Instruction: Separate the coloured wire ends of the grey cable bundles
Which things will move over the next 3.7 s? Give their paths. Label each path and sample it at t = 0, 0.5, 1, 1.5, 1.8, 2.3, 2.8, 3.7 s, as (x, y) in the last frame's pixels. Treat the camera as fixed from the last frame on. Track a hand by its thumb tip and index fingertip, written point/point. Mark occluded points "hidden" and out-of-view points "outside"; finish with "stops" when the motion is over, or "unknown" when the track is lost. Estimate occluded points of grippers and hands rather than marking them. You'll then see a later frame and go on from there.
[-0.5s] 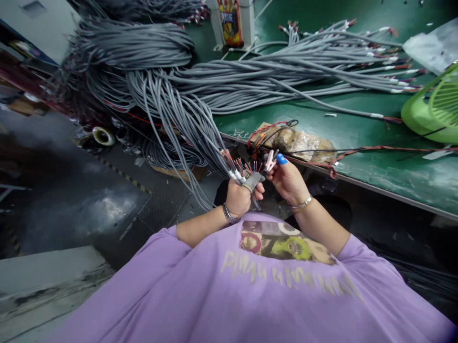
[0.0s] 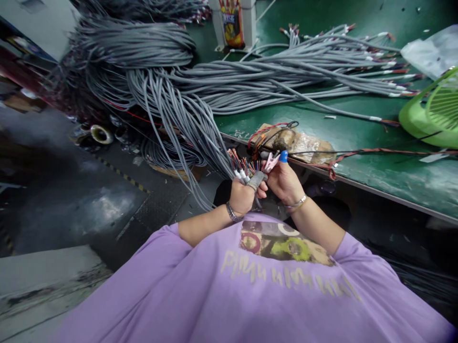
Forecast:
grey cable bundle with coloured wire ends: (243, 174) (243, 177) (237, 179) (242, 183) (239, 182) (235, 184) (239, 181) (238, 180)
left hand: (264, 170)/(264, 180) (265, 174)/(264, 183) (259, 178)/(259, 187) (261, 182)/(260, 193) (261, 183)/(261, 192) (260, 188)/(262, 184) (264, 184)/(266, 181) (264, 184)/(263, 186)
right hand: (282, 149)/(265, 162) (282, 148)/(270, 159) (285, 157)/(274, 168) (265, 180)/(268, 185) (265, 177)/(274, 184) (282, 153)/(270, 162) (282, 148)/(264, 160) (265, 188)/(261, 182)

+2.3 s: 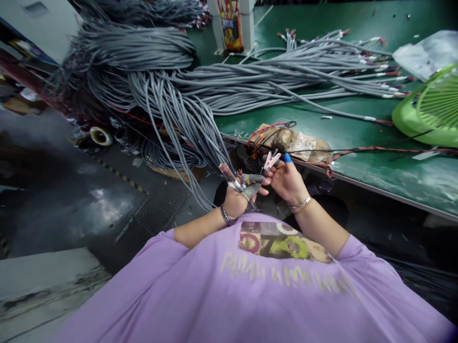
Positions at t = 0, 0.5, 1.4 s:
right hand: (281, 152)/(269, 161) (280, 147)/(263, 159) (264, 185)/(260, 180)

